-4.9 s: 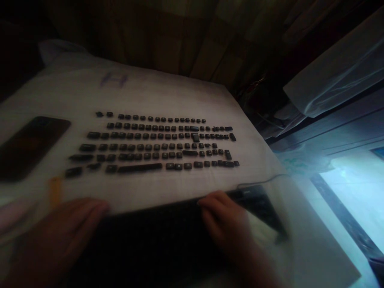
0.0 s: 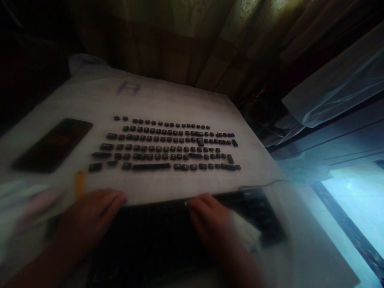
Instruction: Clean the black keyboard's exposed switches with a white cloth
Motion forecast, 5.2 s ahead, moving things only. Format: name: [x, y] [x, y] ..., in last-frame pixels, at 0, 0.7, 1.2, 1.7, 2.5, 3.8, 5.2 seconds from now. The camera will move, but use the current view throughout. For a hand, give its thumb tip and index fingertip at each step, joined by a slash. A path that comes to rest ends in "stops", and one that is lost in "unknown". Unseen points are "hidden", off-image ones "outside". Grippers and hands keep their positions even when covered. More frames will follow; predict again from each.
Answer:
white cloth: [245, 230] [244, 222] [241, 223] [243, 224] [247, 227] [250, 224] [238, 229]
left hand: [119, 198]/[123, 202] [121, 198]/[123, 202] [121, 198]/[123, 202] [122, 199]/[124, 202] [121, 201]/[120, 200] [126, 208]/[131, 206] [128, 204]/[132, 208]
right hand: [195, 208]/[186, 208] [194, 204]/[190, 211] [193, 205]/[188, 212] [194, 204]/[189, 210] [206, 193]/[200, 194] [198, 203]/[194, 203] [185, 206]/[180, 212]

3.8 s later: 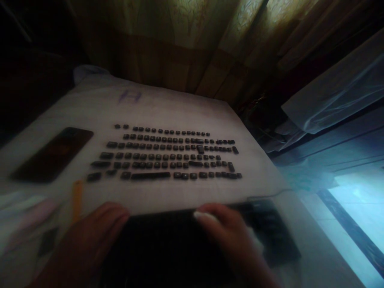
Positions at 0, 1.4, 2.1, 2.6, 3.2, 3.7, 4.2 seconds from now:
white cloth: [253, 240] [240, 246] [239, 247] [240, 252] [243, 253] [239, 259] [229, 255]
right hand: [198, 216]/[195, 216] [185, 219]/[180, 225] [185, 213]/[182, 223] [184, 218]/[179, 223] [190, 224]/[179, 219] [192, 222]/[180, 222] [176, 224]/[167, 222]

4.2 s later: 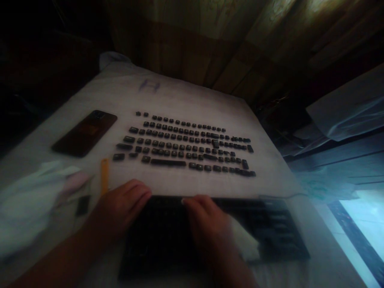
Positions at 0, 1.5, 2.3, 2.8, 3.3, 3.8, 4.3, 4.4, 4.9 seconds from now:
white cloth: [244, 239] [241, 242] [240, 234] [238, 243] [234, 207] [217, 247] outside outside outside
left hand: [148, 195]/[149, 198] [149, 195]/[149, 198] [148, 195]/[149, 198] [148, 195]/[150, 199] [149, 194]/[150, 198] [148, 195]/[149, 198] [168, 219]/[169, 214] [185, 234]/[186, 223] [199, 259]/[195, 260]
right hand: [193, 206]/[183, 204] [190, 204]/[182, 205] [189, 202]/[186, 207] [188, 201]/[185, 205] [191, 200]/[187, 207] [193, 201]/[192, 206] [205, 225]/[207, 233] [204, 232]/[203, 235] [208, 269]/[197, 264]

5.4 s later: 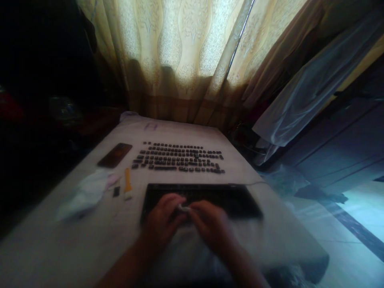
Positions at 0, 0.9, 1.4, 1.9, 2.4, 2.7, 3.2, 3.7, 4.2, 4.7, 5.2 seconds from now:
white cloth: [187, 244] [200, 230] [195, 214] [196, 222] [194, 227] [191, 227] [194, 234] [193, 235] [194, 237] stops
left hand: [182, 211]/[184, 203] [190, 218]/[189, 196] [184, 194]/[185, 196] [192, 200]/[193, 198] [196, 197]/[195, 196] [194, 196]/[193, 195] [193, 198]/[191, 195] [191, 197]/[188, 196] [194, 202]/[192, 204] [195, 201]/[193, 202] [196, 201]/[194, 200]
right hand: [192, 211]/[186, 211] [199, 204]/[199, 218] [211, 205]/[208, 211] [196, 198]/[192, 192] [200, 199]/[194, 201] [197, 203]/[188, 198] [193, 201]/[189, 203] [195, 200]/[191, 201] [196, 200]/[193, 204] [198, 201]/[195, 202] [201, 204]/[192, 200]

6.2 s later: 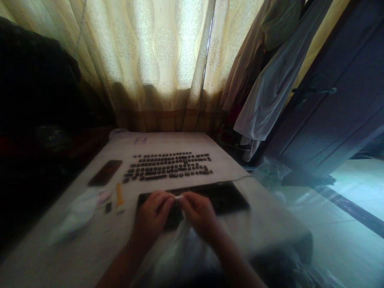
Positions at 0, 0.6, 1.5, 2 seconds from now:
right hand: [180, 199]/[177, 208] [183, 201]/[184, 214] [178, 201]/[181, 215] [181, 195]/[183, 207]

